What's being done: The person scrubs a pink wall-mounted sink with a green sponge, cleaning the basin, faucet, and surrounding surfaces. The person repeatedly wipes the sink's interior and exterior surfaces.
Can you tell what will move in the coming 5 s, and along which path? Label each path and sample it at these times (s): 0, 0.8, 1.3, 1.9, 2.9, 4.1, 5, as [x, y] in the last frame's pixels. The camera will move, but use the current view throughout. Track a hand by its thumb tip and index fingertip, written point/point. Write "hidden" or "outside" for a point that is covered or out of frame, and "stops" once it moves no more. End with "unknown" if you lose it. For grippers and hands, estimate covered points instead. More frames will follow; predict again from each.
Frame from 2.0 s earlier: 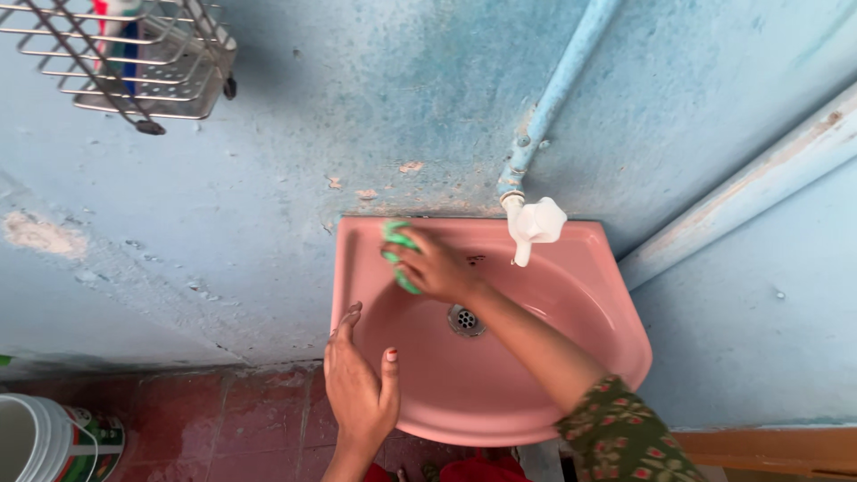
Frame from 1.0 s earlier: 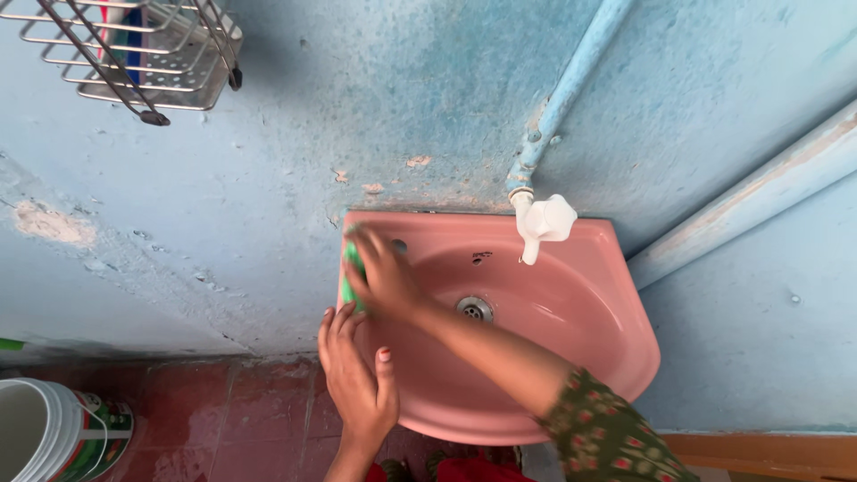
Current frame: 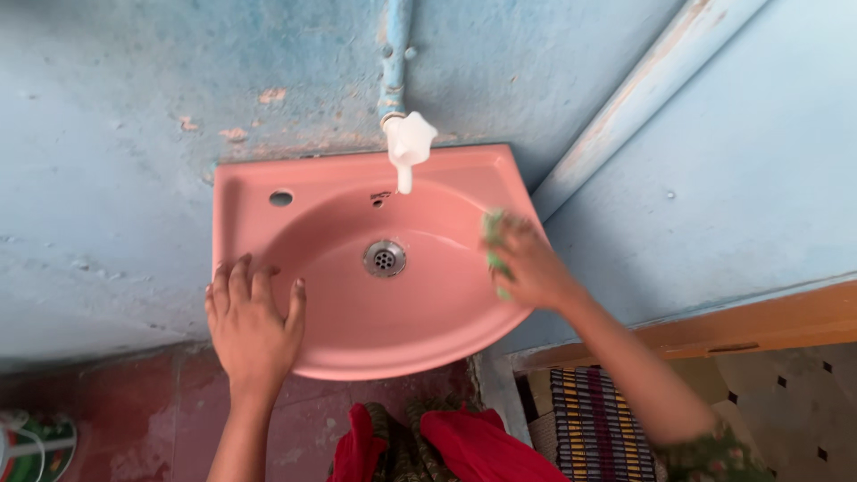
green sponge: [497, 252] [519, 290] [446, 348] [250, 313] [258, 201] [246, 291] [240, 313]
left hand: [296, 285]/[269, 270] [311, 291]/[288, 273] [455, 373]/[436, 312] [284, 337]/[288, 306] [274, 210]/[231, 177] [258, 282]/[224, 299] [277, 336]/[253, 300]
right hand: [487, 272]/[475, 250] [514, 293]/[493, 285] [448, 305]/[435, 298] [478, 268]/[470, 260] [474, 279]/[470, 271] stops

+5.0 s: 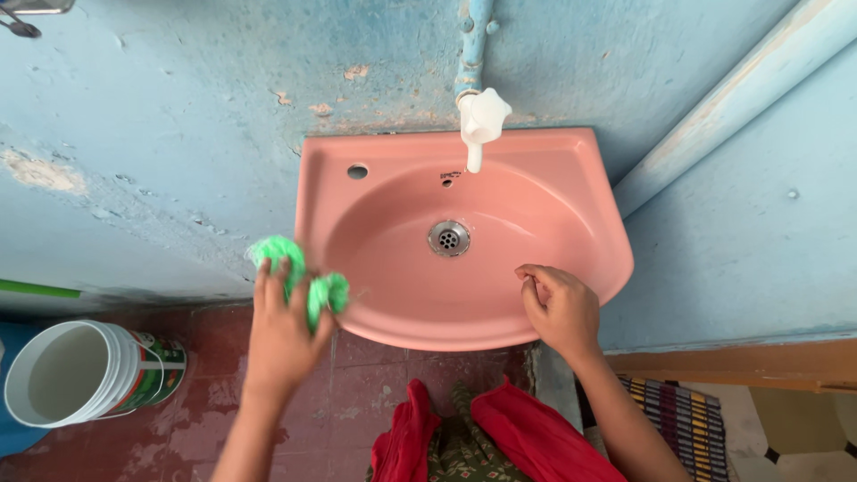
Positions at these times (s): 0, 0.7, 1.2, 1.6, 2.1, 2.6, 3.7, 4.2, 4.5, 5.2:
green sponge: [300, 277] [425, 313] [515, 304] [491, 310] [452, 295] [397, 269] [393, 262] [479, 312] [482, 318] [550, 264]
left hand: [329, 303]/[313, 267] [446, 324]/[421, 312] [537, 321]/[503, 314] [504, 323]/[477, 316] [473, 308]/[447, 318] [415, 300]/[401, 281] [401, 286]/[393, 267] [498, 336]/[478, 322] [425, 321]/[408, 287] [478, 331]/[445, 340]
right hand: [527, 279]/[521, 271] [531, 299]/[523, 292] [541, 326]/[542, 322] [560, 297]/[552, 294] [491, 317]/[494, 312] [500, 314]/[497, 308] [545, 276]/[544, 279] [461, 302]/[455, 282] [489, 319]/[476, 301] [549, 285]/[551, 271]

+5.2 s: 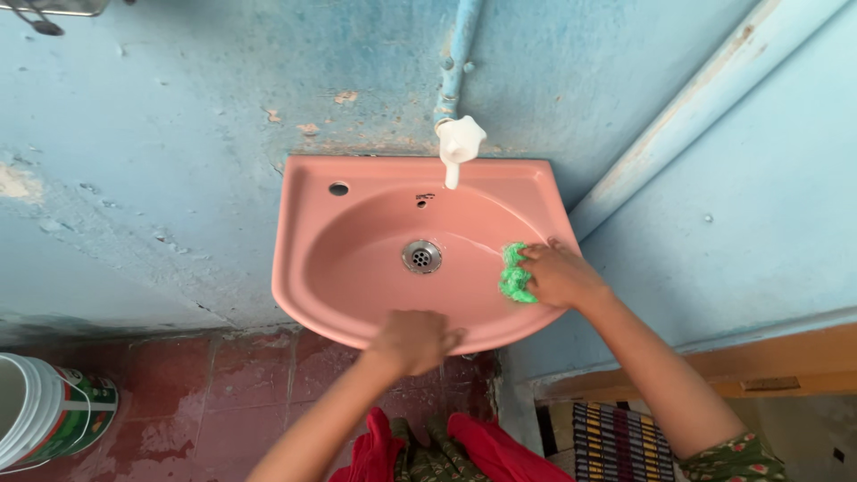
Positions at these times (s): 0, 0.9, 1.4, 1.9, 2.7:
green sponge: [517, 273] [467, 241] [446, 232] [353, 254] [369, 314]
left hand: [456, 330]/[424, 341] [350, 289]/[343, 286] [342, 272]/[339, 231] [345, 268]/[337, 231] [357, 278]/[354, 263]
right hand: [516, 291]/[518, 279] [480, 264]/[453, 254] [455, 270]/[431, 240] [367, 286]/[355, 257] [366, 345]/[358, 308]

